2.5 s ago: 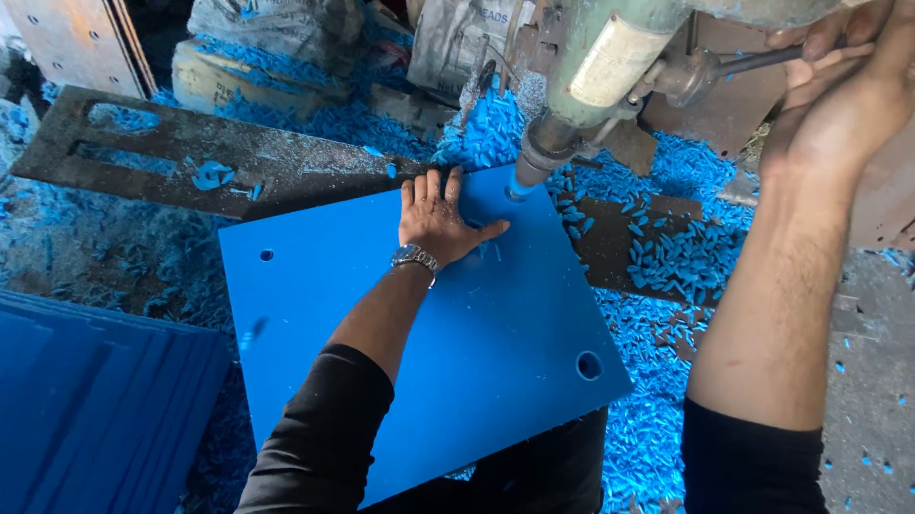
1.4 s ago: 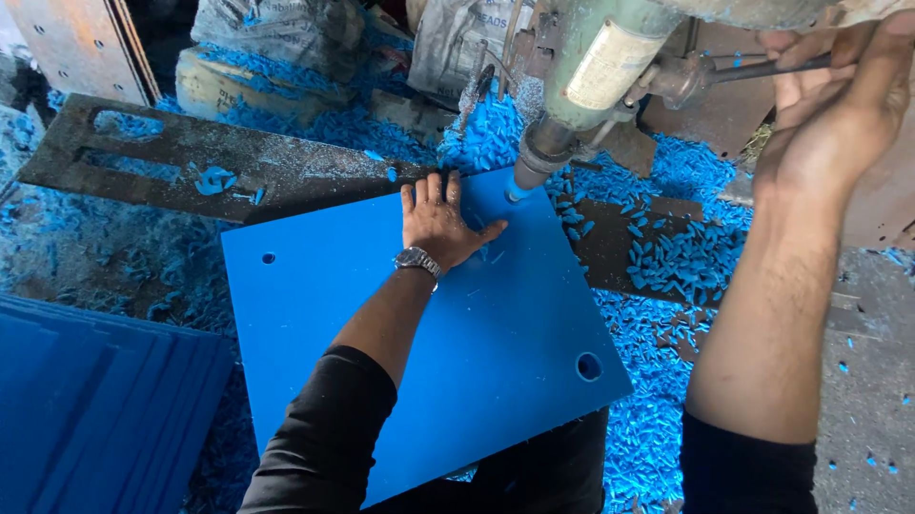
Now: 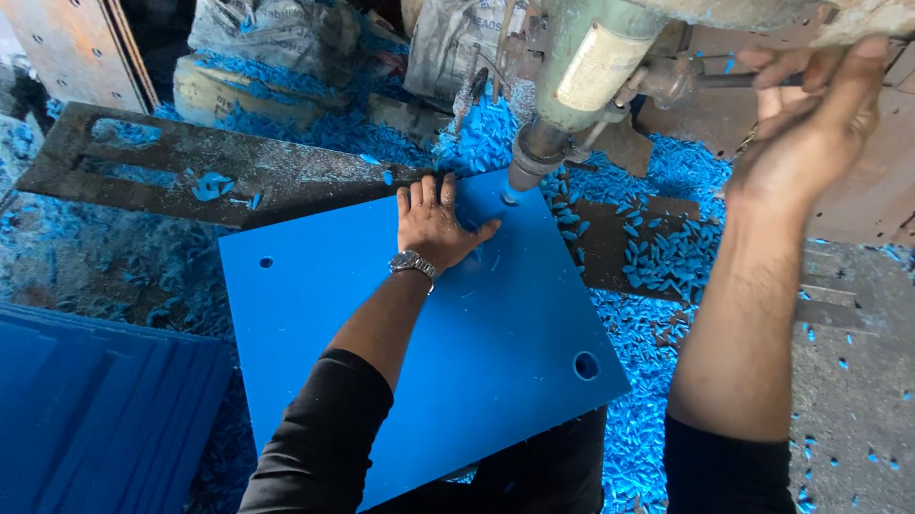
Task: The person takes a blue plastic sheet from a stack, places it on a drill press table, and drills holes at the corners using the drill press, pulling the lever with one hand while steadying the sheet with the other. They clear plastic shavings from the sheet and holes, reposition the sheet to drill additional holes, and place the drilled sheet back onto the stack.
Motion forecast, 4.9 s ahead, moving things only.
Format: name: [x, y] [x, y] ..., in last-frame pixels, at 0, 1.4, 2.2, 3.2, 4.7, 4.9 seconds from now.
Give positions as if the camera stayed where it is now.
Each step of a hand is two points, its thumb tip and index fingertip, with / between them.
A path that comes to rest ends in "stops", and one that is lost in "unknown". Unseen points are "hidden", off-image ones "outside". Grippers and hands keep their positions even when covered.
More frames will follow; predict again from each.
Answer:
metal drill press feed lever: [732, 80] [725, 91] [715, 98] [707, 101] stops
right hand: [877, 64]/[818, 84] [865, 94]/[804, 100] [854, 109]/[798, 124] [838, 127]/[788, 146] [825, 144]/[774, 158] [825, 145]/[771, 165]

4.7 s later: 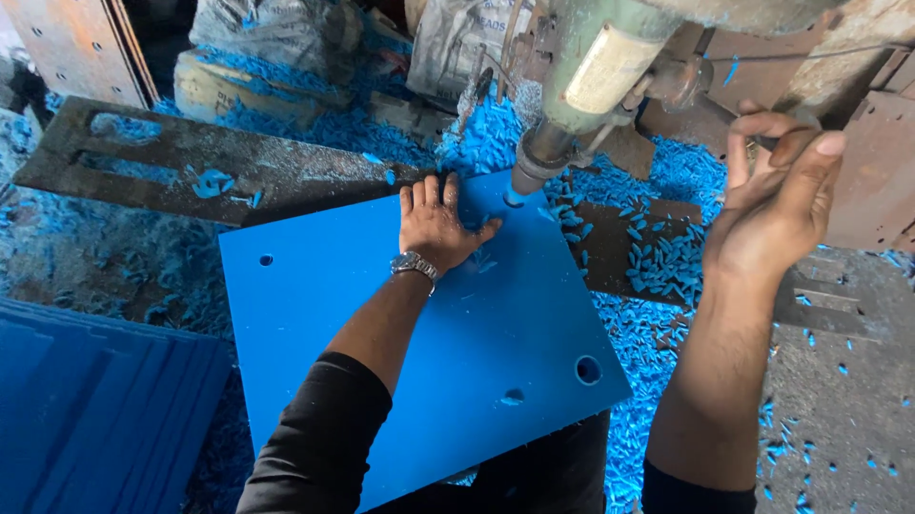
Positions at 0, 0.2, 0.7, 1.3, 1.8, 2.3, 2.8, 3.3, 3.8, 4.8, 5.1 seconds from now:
blue plastic sheet with corner holes: [426, 331] [425, 331] [427, 331] [424, 330] [426, 331] [430, 333] [419, 334] [420, 340] [373, 323] [375, 381] [404, 383]
metal drill press feed lever: [722, 113] [720, 112] [717, 111] [698, 104] [712, 102] [688, 104] [688, 86] stops
left hand: [496, 222]/[448, 174] [497, 222]/[447, 175] [497, 222]/[448, 175] [494, 220]/[446, 173] [497, 222]/[449, 174] [485, 216]/[450, 180] [490, 288]/[479, 261] outside/[356, 449] [240, 456]/[188, 446] [205, 389]/[198, 366] [247, 368]/[247, 339]
right hand: [838, 151]/[784, 164] [838, 152]/[781, 171] [834, 146]/[778, 168] [794, 164]/[776, 167] [808, 142]/[790, 148] [671, 81]/[671, 92] [563, 385]/[573, 355] [568, 397]/[580, 374] outside/[455, 490] [549, 499]/[536, 468] [564, 496]/[557, 489]

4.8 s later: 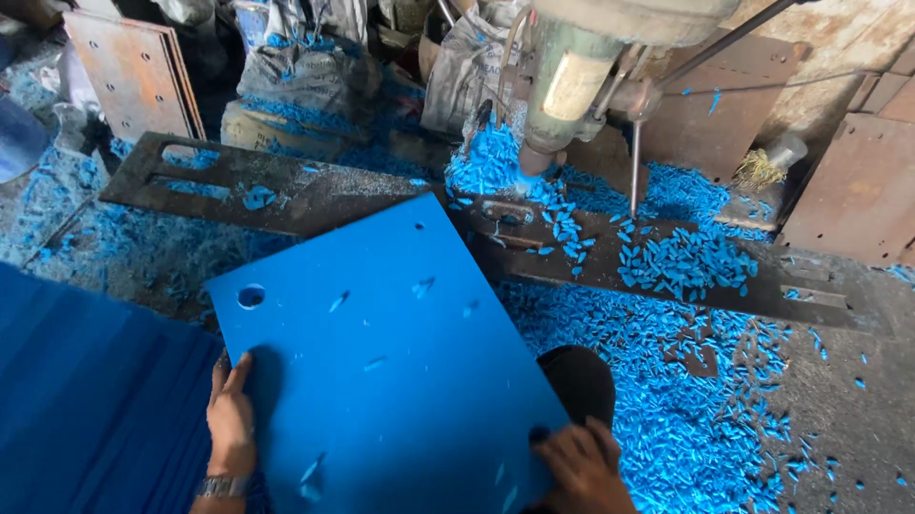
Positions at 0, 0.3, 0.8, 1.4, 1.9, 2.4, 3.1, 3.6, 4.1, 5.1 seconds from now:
blue plastic sheet with corner holes: [389, 364] [414, 371] [448, 332] [449, 349] [492, 341] [390, 325] [489, 338] [445, 327] [452, 329] [448, 321]
left hand: [244, 364]/[237, 349] [280, 345]/[280, 324] [337, 281]/[318, 263] [341, 292]/[318, 273] [388, 268]/[361, 270] [269, 301]/[248, 310] [389, 269]/[360, 265] [333, 278]/[315, 277] [421, 246]/[398, 213] [500, 227]/[464, 180]
right hand: [551, 481]/[536, 448] [569, 489]/[562, 481] [567, 482]/[573, 433] [585, 490]/[575, 479] [621, 491]/[604, 468] [525, 454]/[527, 402] [618, 492]/[605, 472] [548, 474]/[565, 432] [562, 466]/[570, 442] [579, 462]/[577, 441]

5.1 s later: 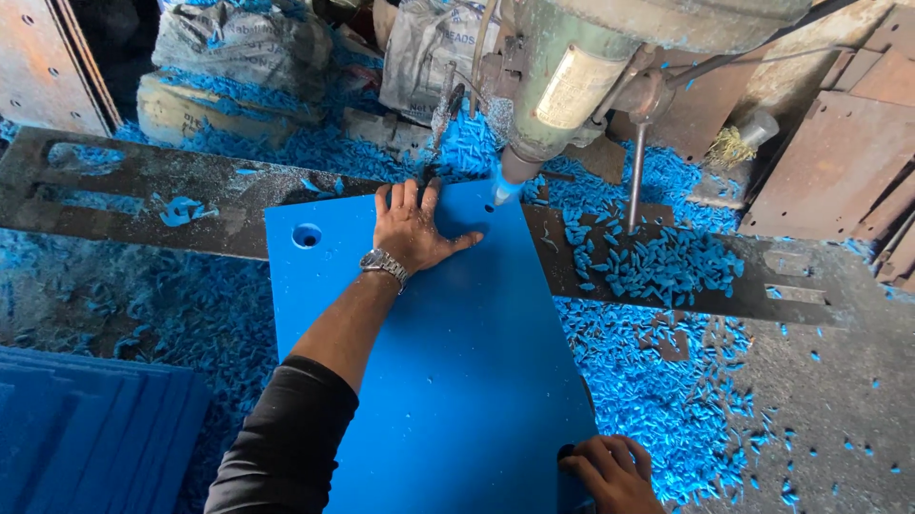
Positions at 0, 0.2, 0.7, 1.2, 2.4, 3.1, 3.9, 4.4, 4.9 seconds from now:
metal drill press feed lever: [650, 97] [650, 97] [653, 94] [649, 157] [620, 135] [667, 86] [668, 83] stops
right hand: [569, 489]/[566, 466] [595, 439]/[605, 396] outside/[835, 18] [656, 258]/[637, 234] [633, 152]/[590, 146] outside outside outside outside

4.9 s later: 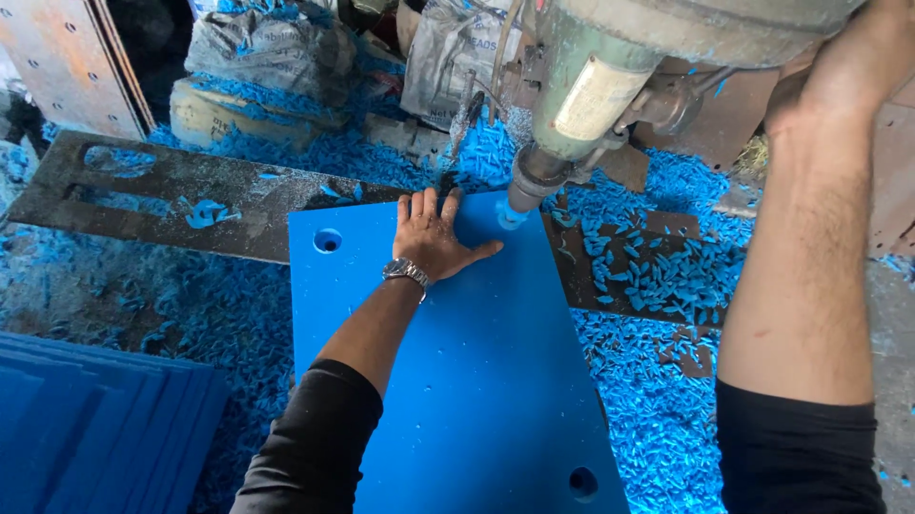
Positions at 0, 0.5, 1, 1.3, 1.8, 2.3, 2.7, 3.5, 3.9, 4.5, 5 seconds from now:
metal drill press feed lever: [701, 90] [702, 88] [705, 89] [713, 86] [719, 88] [724, 89] [721, 92] [730, 92] [729, 97] [724, 104] [721, 106]
right hand: outside outside outside/[841, 8] outside/[856, 14] [906, 5]/[846, 42] [885, 17]/[846, 58] [876, 26]/[834, 33] [898, 37]/[841, 61] [901, 46]/[840, 74] [896, 58]/[839, 79] [882, 77]/[833, 96]

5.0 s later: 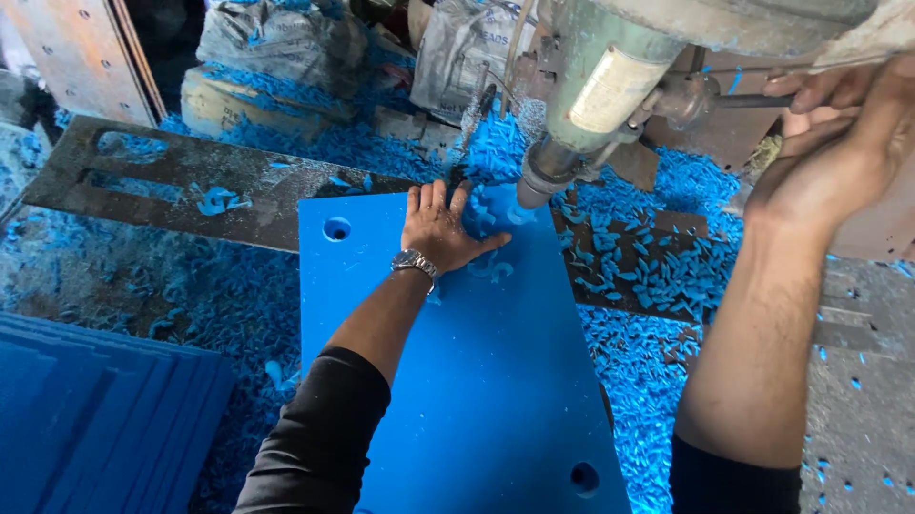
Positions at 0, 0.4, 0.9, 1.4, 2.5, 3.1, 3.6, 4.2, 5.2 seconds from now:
metal drill press feed lever: [743, 101] [746, 101] [743, 101] [741, 106] [726, 115] [723, 126] [724, 127] stops
right hand: [913, 73]/[860, 92] [910, 87]/[862, 92] [904, 102]/[852, 112] [897, 105]/[845, 115] [862, 140]/[822, 149] [857, 161]/[807, 168] [851, 177]/[796, 180] [837, 188]/[783, 191] [833, 193]/[779, 190]

